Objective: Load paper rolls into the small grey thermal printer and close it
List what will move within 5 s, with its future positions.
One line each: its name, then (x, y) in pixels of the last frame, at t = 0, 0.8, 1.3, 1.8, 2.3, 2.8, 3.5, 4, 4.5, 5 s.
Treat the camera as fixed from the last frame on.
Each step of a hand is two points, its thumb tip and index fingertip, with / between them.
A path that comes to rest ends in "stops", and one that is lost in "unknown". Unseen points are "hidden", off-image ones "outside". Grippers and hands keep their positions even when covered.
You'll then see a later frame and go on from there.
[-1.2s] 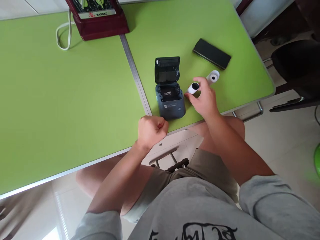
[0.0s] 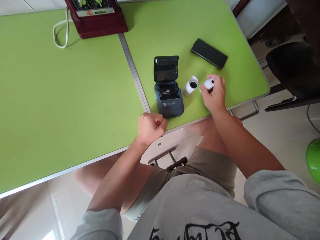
small grey thermal printer with hinged lid: (168, 93) (168, 93) (168, 93) (168, 93) (168, 93) (168, 93) (169, 98) stops
white paper roll with narrow core: (208, 85) (207, 85) (182, 80) (166, 93) (170, 98) (171, 99) (173, 105) stops
left hand: (162, 122)/(152, 128) (162, 123)/(152, 128) (162, 122)/(152, 128) (162, 122)/(152, 127) (161, 119)/(168, 106) (161, 119)/(169, 109) (162, 121)/(169, 107) (164, 114)/(162, 97) (169, 120)/(157, 94) (169, 119)/(159, 94)
right hand: (202, 89)/(206, 76) (204, 89)/(204, 76) (182, 89)/(179, 78) (172, 91)/(169, 94) (177, 89)/(172, 85) (186, 74)/(180, 53) (177, 89)/(190, 106) (175, 91)/(185, 104) (177, 88)/(184, 106) (175, 92)/(181, 107)

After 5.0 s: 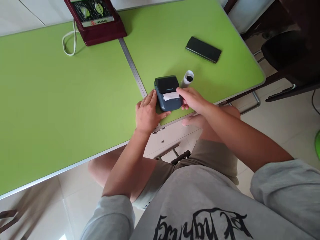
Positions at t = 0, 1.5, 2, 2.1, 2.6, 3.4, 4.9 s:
white paper roll with wide black core: (187, 79) (187, 79) (187, 79) (187, 79) (187, 79) (186, 79) (167, 86)
white paper roll with narrow core: (171, 96) (214, 62) (202, 73) stops
right hand: (172, 85)/(179, 100) (211, 64)/(210, 62) (197, 81)/(203, 68) (197, 83)/(204, 66) (183, 87)/(188, 71) (183, 86)/(182, 72) (172, 85)/(170, 87)

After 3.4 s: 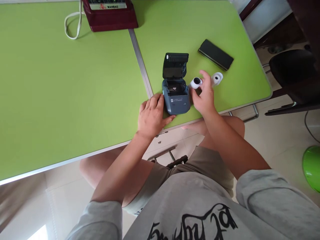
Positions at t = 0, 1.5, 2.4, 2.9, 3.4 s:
white paper roll with wide black core: (195, 83) (175, 89) (180, 101) stops
left hand: (172, 116)/(164, 95) (173, 116)/(162, 95) (172, 115)/(174, 99) (173, 116)/(171, 94) (174, 115)/(162, 92)
right hand: (191, 90)/(192, 75) (181, 88)/(179, 90) (194, 71)/(193, 66) (178, 92)/(176, 78) (191, 84)/(186, 82)

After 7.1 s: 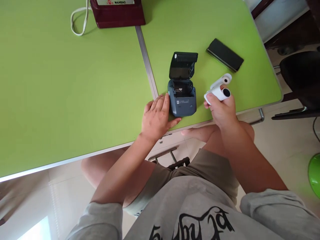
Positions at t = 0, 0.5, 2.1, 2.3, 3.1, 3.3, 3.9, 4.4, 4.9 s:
white paper roll with wide black core: (218, 95) (204, 86) (207, 84) stops
white paper roll with narrow core: (222, 81) (222, 81) (222, 82) (222, 82) (223, 81) (235, 67) (180, 90) (184, 94) (185, 96)
left hand: (179, 118)/(168, 94) (178, 119)/(167, 95) (178, 119)/(166, 95) (178, 119)/(166, 95) (178, 118)/(166, 95) (178, 118)/(167, 95) (178, 117)/(167, 95) (177, 118)/(176, 99) (176, 118)/(177, 101)
right hand: (204, 96)/(212, 95) (197, 94)/(202, 79) (215, 88)/(220, 76) unknown

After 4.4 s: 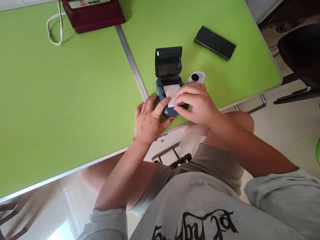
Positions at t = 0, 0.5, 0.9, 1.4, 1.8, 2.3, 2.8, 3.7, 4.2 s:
small grey thermal printer with hinged lid: (170, 88) (172, 91) (172, 95) (172, 96) (172, 96) (172, 95) (173, 95) (173, 95) (172, 92)
white paper roll with narrow core: (172, 93) (174, 95) (176, 100) stops
left hand: (171, 117)/(167, 98) (170, 117)/(169, 100) (170, 116)/(168, 100) (172, 116)/(161, 92) (174, 115)/(157, 92) (176, 114)/(156, 91) (176, 112)/(156, 92) (173, 115)/(157, 93) (172, 117)/(157, 95)
right hand: (176, 102)/(175, 107) (180, 74)/(179, 58) (182, 83)/(189, 101) (180, 84)/(189, 103) (190, 89)/(191, 104) (186, 86)/(190, 103) (185, 87)/(191, 103) (182, 89)/(192, 88) (176, 80)/(175, 79)

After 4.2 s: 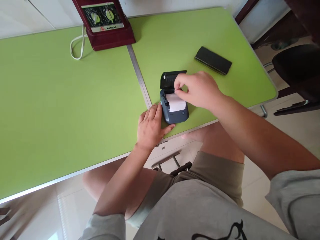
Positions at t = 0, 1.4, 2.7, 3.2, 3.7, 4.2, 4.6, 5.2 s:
white paper roll with wide black core: (196, 91) (196, 91) (177, 92) (173, 98) (176, 103) (178, 109) stops
left hand: (174, 124)/(161, 104) (173, 124)/(161, 104) (173, 124)/(161, 104) (173, 124)/(161, 104) (171, 123)/(174, 110) (171, 123)/(175, 111) (172, 124)/(170, 104) (174, 123)/(160, 102)
right hand: (178, 91)/(177, 91) (210, 90)/(213, 77) (178, 96)/(168, 84) (179, 98)/(177, 101) (187, 99)/(182, 90) (187, 91)/(183, 83) (176, 98)/(172, 86) (187, 94)/(182, 90)

